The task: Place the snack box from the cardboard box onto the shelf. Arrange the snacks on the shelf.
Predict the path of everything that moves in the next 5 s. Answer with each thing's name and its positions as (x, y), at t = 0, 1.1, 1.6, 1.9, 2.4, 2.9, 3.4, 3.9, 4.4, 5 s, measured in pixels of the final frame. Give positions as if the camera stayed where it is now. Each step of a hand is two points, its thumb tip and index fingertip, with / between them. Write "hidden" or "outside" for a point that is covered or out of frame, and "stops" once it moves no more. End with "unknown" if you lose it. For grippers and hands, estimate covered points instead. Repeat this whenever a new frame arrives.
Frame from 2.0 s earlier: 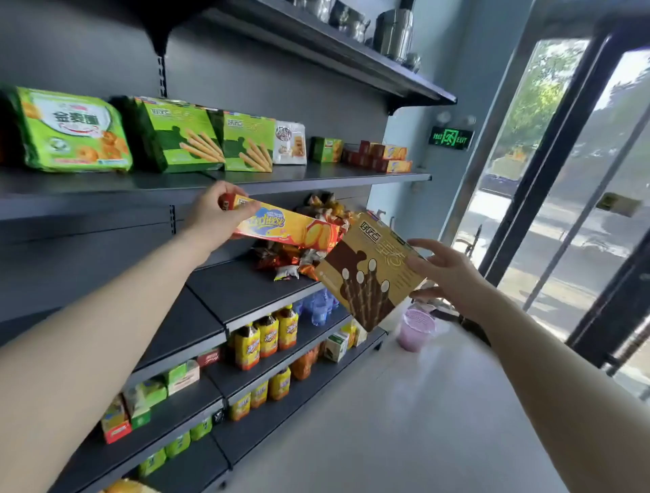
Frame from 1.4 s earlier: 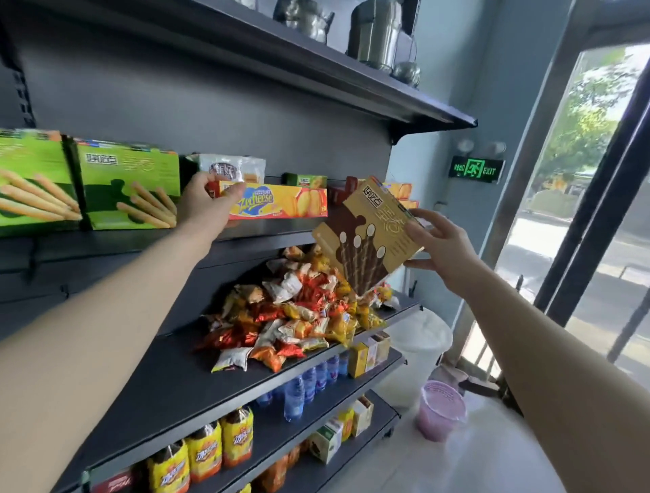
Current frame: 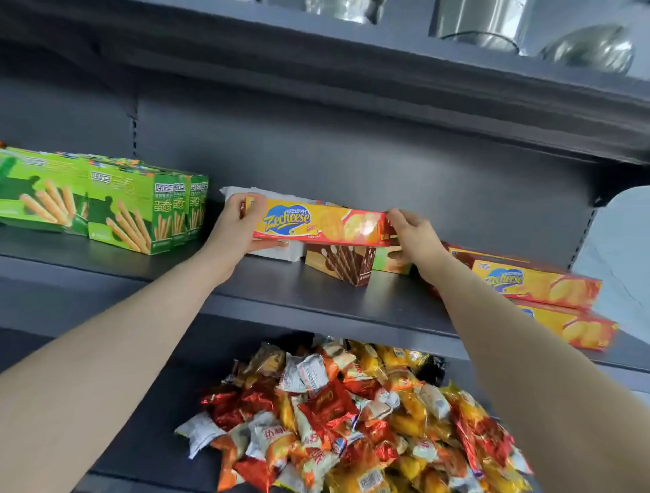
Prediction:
yellow-red Zecheese biscuit box: (317, 224) (433, 290) (589, 294) (551, 291) (566, 296) (566, 296) hidden hidden hidden hidden
left hand: (264, 197)/(264, 200) (358, 244)/(369, 248) (523, 277)/(494, 256) (492, 272)/(465, 249) (492, 280)/(475, 251) (322, 304)/(312, 267) outside unknown
right hand: (392, 211)/(384, 216) (485, 284)/(493, 273) outside (607, 296)/(599, 278) (566, 276)/(561, 262) (389, 290)/(384, 271) outside outside outside outside

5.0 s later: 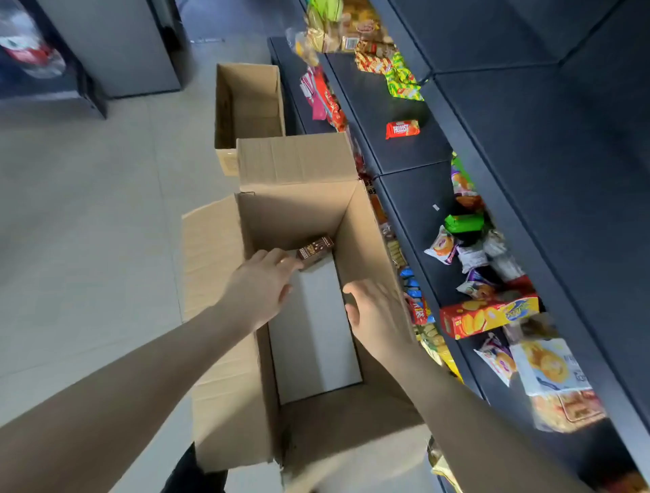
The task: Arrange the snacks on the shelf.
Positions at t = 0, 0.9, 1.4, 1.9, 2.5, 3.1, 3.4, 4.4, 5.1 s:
gold-brown egg roll box: (315, 251) (312, 252) (313, 270) (312, 266) (327, 278) outside hidden hidden hidden
left hand: (285, 291)/(296, 269) (292, 258)/(296, 248) (286, 267)/(293, 249) (306, 257)/(304, 247) (301, 254)/(311, 245) outside unknown
right hand: (351, 308)/(348, 293) (323, 256)/(318, 237) (314, 264)/(323, 263) (329, 265)/(317, 272) (362, 271)/(351, 270) outside unknown

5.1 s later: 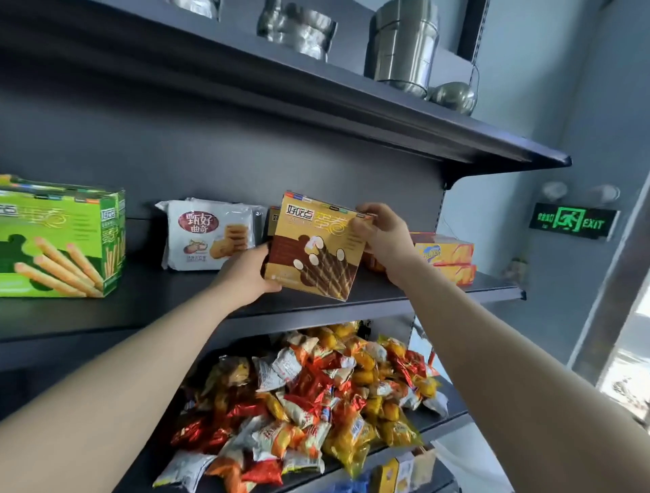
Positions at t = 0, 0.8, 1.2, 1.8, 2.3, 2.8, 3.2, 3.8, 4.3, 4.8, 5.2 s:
gold-brown egg roll box: (273, 222) (273, 222) (309, 209) (300, 205) (258, 229) (258, 229) (258, 229) (272, 209) (278, 208) (288, 208) (295, 217)
gold-brown egg roll box: (317, 247) (290, 248) (292, 249) (291, 247) (291, 251) (291, 251) (291, 251) (289, 245) (289, 245) (295, 241) (300, 242)
white cookie packet: (208, 235) (208, 235) (208, 235) (208, 235) (203, 242) (200, 245) (186, 238) stops
left hand: (284, 287)/(282, 260) (280, 272)/(262, 245) (292, 273)/(270, 248) (290, 262)/(276, 239) (220, 210)/(204, 186) (198, 238)/(201, 196) (270, 210)/(251, 191) (293, 257)/(250, 212) (295, 257)/(265, 218) (296, 255)/(274, 223) (284, 255)/(264, 226)
right hand: (354, 220)/(356, 211) (359, 208)/(353, 197) (328, 243)/(316, 232) (309, 205)/(308, 209) (243, 188)/(254, 197) (226, 194)/(229, 200) (309, 182)/(313, 197) (326, 235)/(306, 224) (328, 221)/(319, 212) (336, 210)/(325, 219) (327, 221)/(332, 213)

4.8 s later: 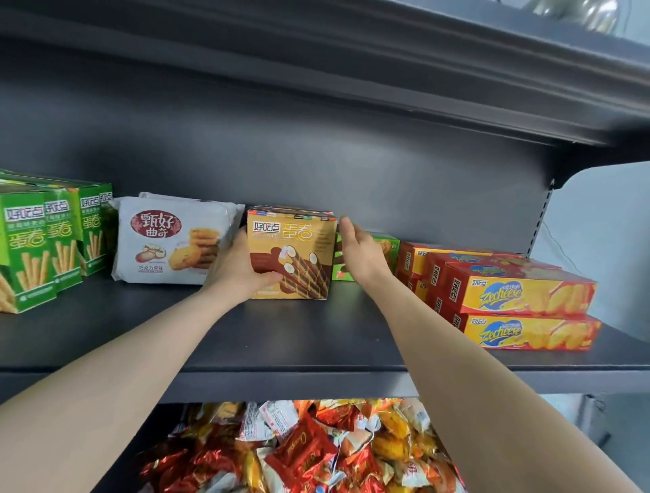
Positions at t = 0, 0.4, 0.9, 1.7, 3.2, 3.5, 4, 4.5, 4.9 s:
yellow-red Zecheese biscuit box: (525, 293) (525, 293) (525, 293) (525, 293) (525, 293) (525, 293) (533, 295) (534, 294) (550, 294)
gold-brown egg roll box: (291, 209) (316, 246) stops
left hand: (285, 276)/(263, 230) (263, 275)/(245, 233) (332, 311)/(327, 254) (545, 317)/(495, 244) (439, 243)/(412, 263) (438, 237)/(433, 251) (491, 251)/(461, 267) (479, 251)/(488, 280) (543, 295)/(546, 253)
right hand: (345, 216)/(337, 227) (326, 232)/(341, 219) (391, 283)/(391, 255) (595, 308)/(577, 282) (464, 246)/(459, 244) (480, 240)/(469, 246) (538, 264)/(514, 258) (557, 282)/(534, 265) (586, 299)/(568, 272)

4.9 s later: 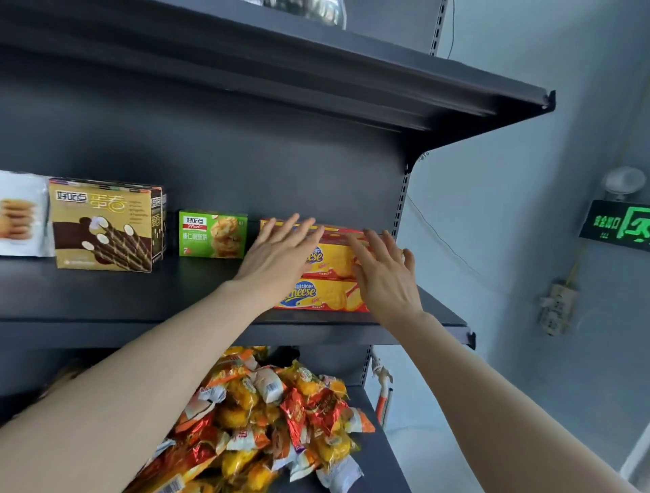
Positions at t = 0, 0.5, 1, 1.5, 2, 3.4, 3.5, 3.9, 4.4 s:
yellow-red Zecheese biscuit box: (330, 258) (326, 248) (319, 241) (320, 230) stops
yellow-red Zecheese biscuit box: (325, 295) (325, 295) (325, 295) (322, 293) (322, 259) (326, 255) (326, 255) (326, 255) (329, 250)
left hand: (312, 257)/(320, 220) (309, 245)/(324, 219) (304, 240)/(318, 217) (310, 282)/(287, 240) (304, 263)/(292, 216) (279, 186)/(259, 194) (284, 198)/(261, 200) (289, 219)/(288, 218) (309, 265)/(315, 223)
right hand: (357, 261)/(352, 239) (347, 249)/(338, 227) (341, 243)/(331, 223) (348, 260)/(351, 259) (365, 234)/(374, 247) (351, 206)/(357, 199) (339, 212)/(346, 206) (331, 217)/(344, 227) (339, 235)/(347, 228)

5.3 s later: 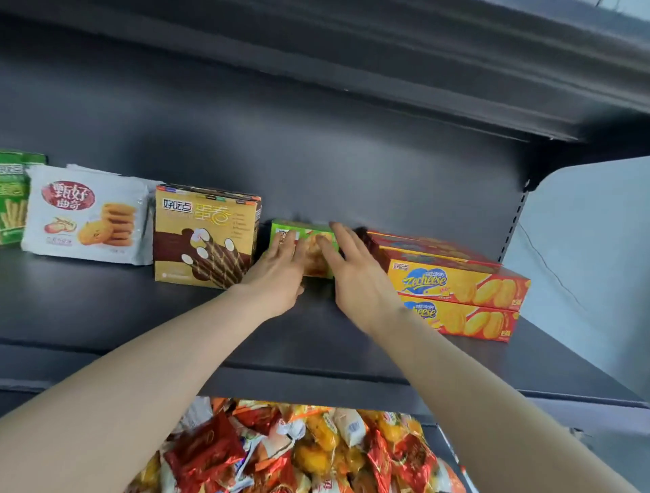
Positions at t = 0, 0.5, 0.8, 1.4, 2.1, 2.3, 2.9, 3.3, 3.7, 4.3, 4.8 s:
gold-brown egg roll box: (218, 192) (218, 192) (218, 192) (218, 192) (223, 189) (226, 189) (239, 197) stops
gold-brown egg roll box: (205, 239) (205, 239) (205, 239) (203, 234) (209, 230) (213, 232) (226, 230) stops
white cookie packet: (85, 215) (85, 215) (85, 215) (85, 215) (85, 215) (85, 215) (107, 220) (117, 218) (106, 216) (60, 212) outside
left hand: (298, 281)/(298, 231) (285, 282)/(289, 235) (294, 277)/(310, 261) (161, 237)/(191, 182) (188, 235)/(201, 179) (195, 233)/(205, 177) (81, 232)/(75, 161) (81, 242)/(89, 171) (74, 224)/(62, 147) (22, 195)/(22, 137) outside
right hand: (347, 270)/(326, 233) (332, 269)/(323, 230) (320, 252)/(319, 223) (219, 261)/(228, 190) (213, 238)/(232, 187) (213, 232)/(233, 187) (138, 226)/(134, 179) (126, 244)/(107, 179) (109, 219)/(125, 167) (89, 202)/(103, 160) outside

